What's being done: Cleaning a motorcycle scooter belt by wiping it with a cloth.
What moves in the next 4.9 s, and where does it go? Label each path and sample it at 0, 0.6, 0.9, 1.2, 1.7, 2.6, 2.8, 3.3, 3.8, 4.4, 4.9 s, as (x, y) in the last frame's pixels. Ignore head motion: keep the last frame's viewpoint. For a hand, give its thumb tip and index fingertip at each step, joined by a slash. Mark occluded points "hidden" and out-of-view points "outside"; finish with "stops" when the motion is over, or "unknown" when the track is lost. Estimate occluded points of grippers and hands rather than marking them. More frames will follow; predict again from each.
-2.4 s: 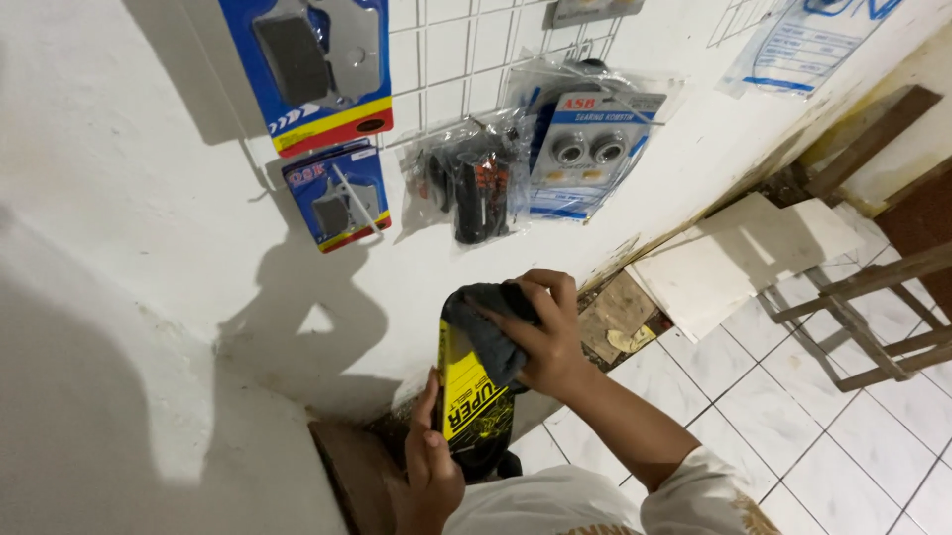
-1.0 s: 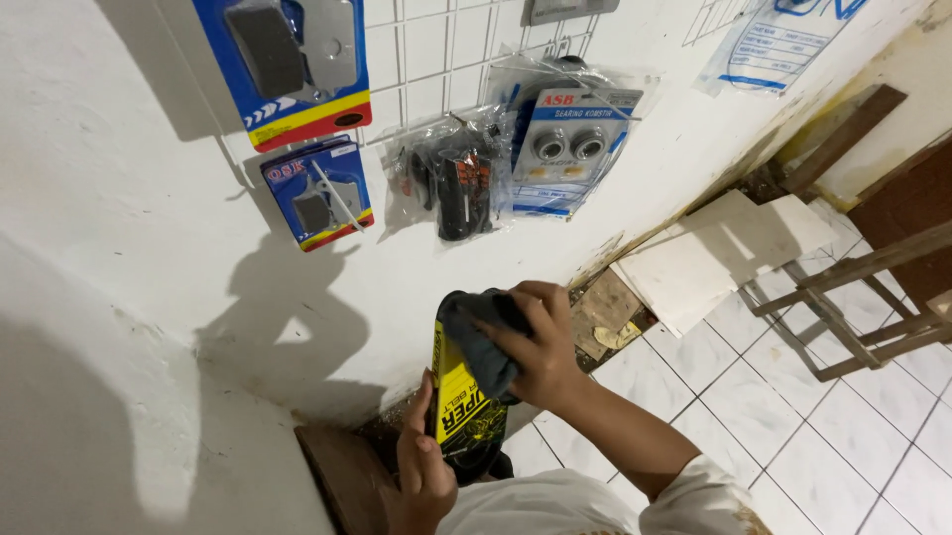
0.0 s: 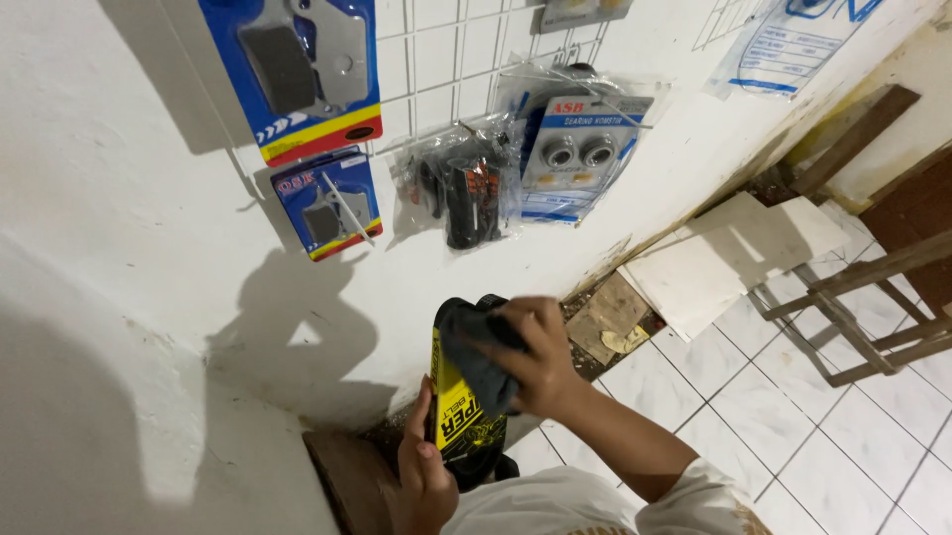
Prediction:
dark gray cloth: (482, 351) (478, 341) (468, 356) (482, 339) (495, 324) (464, 456) (494, 370) (485, 376) (464, 410) (451, 435) (443, 429)
left hand: (423, 440)/(424, 386) (420, 443)/(422, 388) (418, 443)/(420, 387) (415, 440)/(422, 387) (425, 445)/(428, 392) (414, 458)/(431, 388) (420, 459)/(438, 388) (421, 462)/(437, 393) (421, 458)/(429, 392) (415, 455)/(425, 388) (410, 451)/(421, 382)
right hand: (477, 371)/(473, 333) (468, 359)/(464, 317) (462, 376)/(451, 342) (470, 361)/(465, 318) (476, 345)/(479, 306) (470, 459)/(457, 436) (483, 393)/(484, 355) (472, 394)/(473, 362) (468, 422)/(452, 391) (461, 437)/(443, 412) (459, 435)/(442, 407)

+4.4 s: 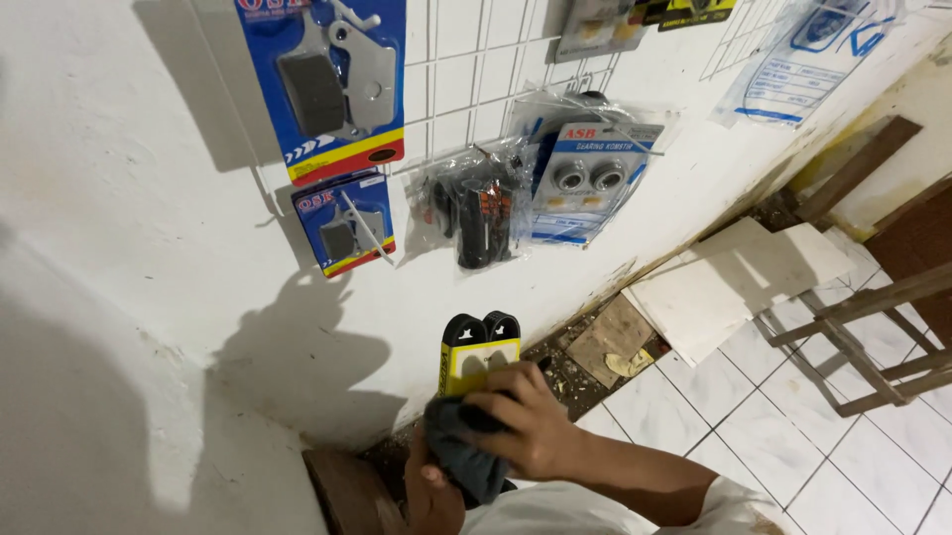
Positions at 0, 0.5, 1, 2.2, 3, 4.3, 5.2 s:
black scooter belt in yellow sleeve: (478, 397) (469, 391) (474, 395) (496, 402) (480, 402) (478, 414) (491, 412)
dark gray cloth: (466, 443) (457, 437) (463, 431) (497, 420) (494, 418) (495, 374) (546, 348)
left hand: (428, 462)/(437, 397) (423, 459)/(433, 390) (430, 464)/(439, 395) (446, 463)/(459, 401) (431, 466)/(442, 398) (436, 469)/(446, 398) (426, 467)/(450, 403)
right hand: (475, 445)/(458, 419) (473, 443)/(457, 414) (469, 441)/(460, 406) (498, 432)/(495, 400) (500, 430)/(485, 401) (474, 388)/(481, 355) (531, 362)/(539, 322)

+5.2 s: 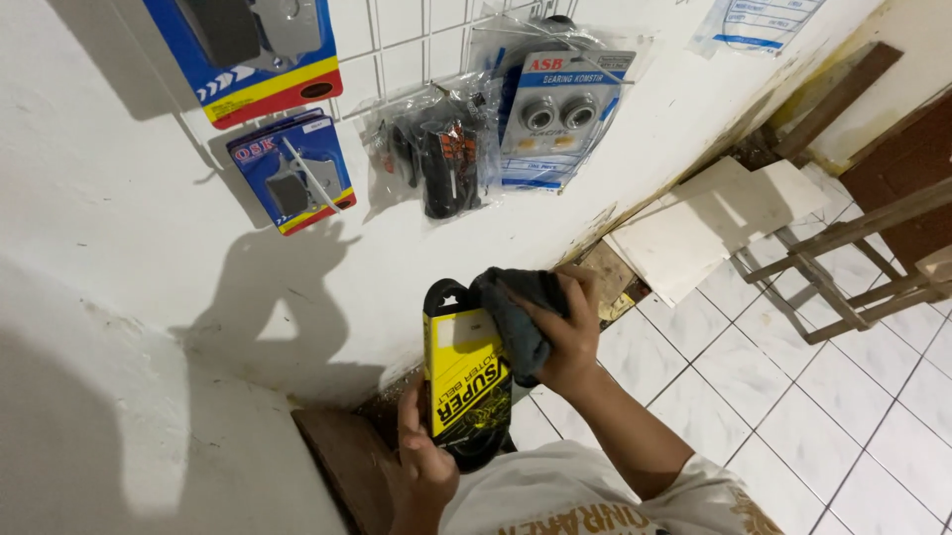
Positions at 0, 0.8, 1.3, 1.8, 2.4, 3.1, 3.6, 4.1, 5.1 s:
black scooter belt in yellow sleeve: (469, 377) (451, 367) (456, 372) (459, 374) (458, 376) (461, 376) stops
dark gray cloth: (516, 314) (489, 413) (492, 342) (488, 313) (468, 324) (457, 364) (462, 376) (473, 333) (489, 334)
left hand: (403, 437)/(428, 371) (386, 425)/(409, 360) (400, 402)/(416, 363) (410, 404)/(420, 364) (401, 430)/(425, 365) (405, 442)/(430, 373) (411, 446)/(434, 374) (403, 432)/(434, 363) (405, 436)/(429, 370)
right hand: (502, 328)/(508, 287) (493, 421)/(497, 391) (479, 344)/(487, 316) (472, 326)/(469, 283) (449, 349)/(454, 320) (441, 368)/(440, 336) (446, 373)/(441, 344) (452, 345)/(446, 314) (482, 345)/(477, 313)

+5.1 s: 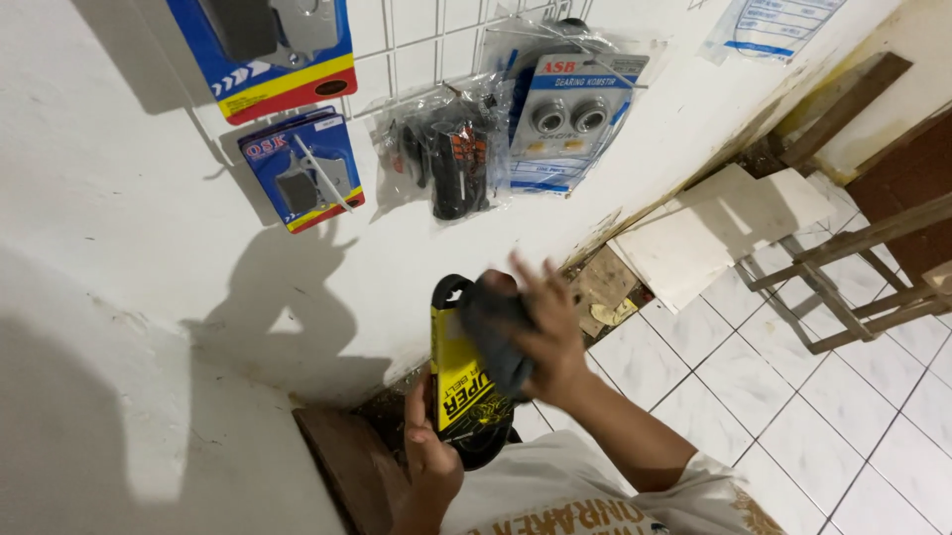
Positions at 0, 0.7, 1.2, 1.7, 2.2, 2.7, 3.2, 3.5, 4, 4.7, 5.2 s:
black scooter belt in yellow sleeve: (469, 376) (453, 373) (452, 370) (444, 361) (449, 361) (486, 380) (493, 384) (478, 375) (476, 379) (454, 366) (454, 373)
dark gray cloth: (495, 333) (493, 338) (495, 330) (490, 379) (490, 434) (542, 368) (557, 355) (519, 429) (513, 353) (467, 356) (471, 326)
left hand: (407, 433)/(432, 366) (398, 433)/(417, 366) (414, 398)/(412, 363) (426, 397)/(408, 364) (400, 400)/(410, 361) (467, 414)/(450, 374) (460, 412)/(457, 373) (425, 419)/(437, 368) (427, 425)/(440, 370) (401, 425)/(422, 356) (421, 430)/(419, 366)
right hand: (488, 343)/(483, 311) (485, 343)/(479, 305) (480, 336)/(473, 311) (466, 387)/(466, 368) (491, 435)/(485, 417) (521, 365)/(528, 342) (529, 359)/(533, 335) (500, 425)/(503, 404) (501, 350)/(500, 323) (453, 363)/(446, 329) (457, 339)/(451, 304)

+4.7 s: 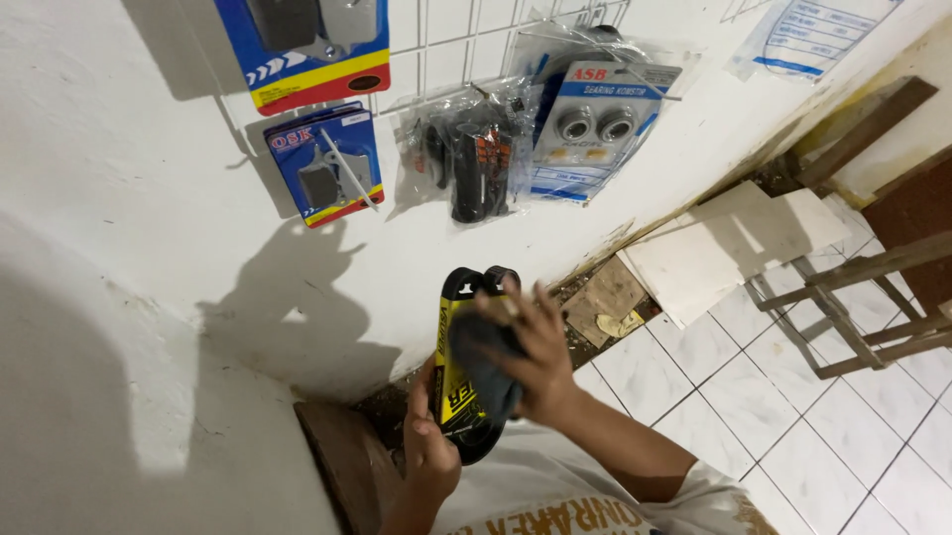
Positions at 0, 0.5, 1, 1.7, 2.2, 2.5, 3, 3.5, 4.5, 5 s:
black scooter belt in yellow sleeve: (469, 369) (468, 376) (477, 379) (495, 372) (486, 368) (473, 367) (464, 376) (463, 374) (491, 412) (514, 419)
dark gray cloth: (486, 360) (494, 329) (499, 351) (564, 342) (560, 333) (557, 335) (539, 334) (525, 355) (593, 367) (606, 370)
left hand: (414, 424)/(436, 356) (434, 432)/(432, 366) (436, 435)/(443, 366) (484, 408)/(466, 379) (472, 403)/(456, 378) (462, 402)/(447, 379) (445, 401)/(426, 371) (430, 375)/(451, 364) (450, 407)/(463, 390) (468, 410)/(479, 388)
right hand: (471, 366)/(468, 331) (478, 342)/(475, 306) (485, 365)/(477, 326) (541, 328)/(536, 304) (550, 305)/(539, 281) (555, 283)/(529, 273) (527, 286)/(493, 278) (508, 337)/(506, 315) (576, 343)/(536, 298) (576, 344)/(549, 318)

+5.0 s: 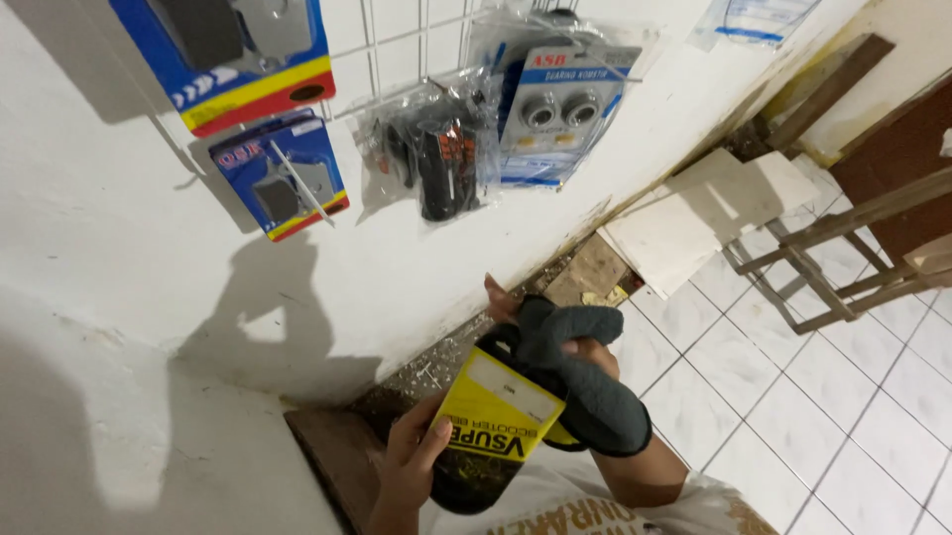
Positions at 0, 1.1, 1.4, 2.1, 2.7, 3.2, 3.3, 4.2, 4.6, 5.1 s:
black scooter belt in yellow sleeve: (494, 421) (492, 451) (495, 463) (504, 452) (446, 374) (462, 385) (462, 380) (470, 396) (455, 376) (446, 383)
dark gray cloth: (579, 370) (549, 346) (555, 351) (544, 347) (478, 459) (500, 425) (486, 481) (532, 345) (484, 479) (496, 431)
left hand: (446, 417)/(457, 391) (444, 425)/(452, 406) (450, 431)/(460, 414) (457, 426)/(468, 410) (418, 391)/(455, 374) (431, 391)/(459, 386) (425, 392)/(462, 384) (440, 390)/(469, 387) (427, 388)/(464, 380) (410, 388)/(430, 362)
right hand: (546, 346)/(517, 320) (545, 352)/(525, 333) (552, 388)/(513, 351) (539, 338)/(498, 313) (464, 471)/(460, 453) (464, 416)/(475, 409) (462, 474)/(466, 466) (505, 353)/(503, 332) (454, 472)/(455, 480) (463, 429)/(468, 416)

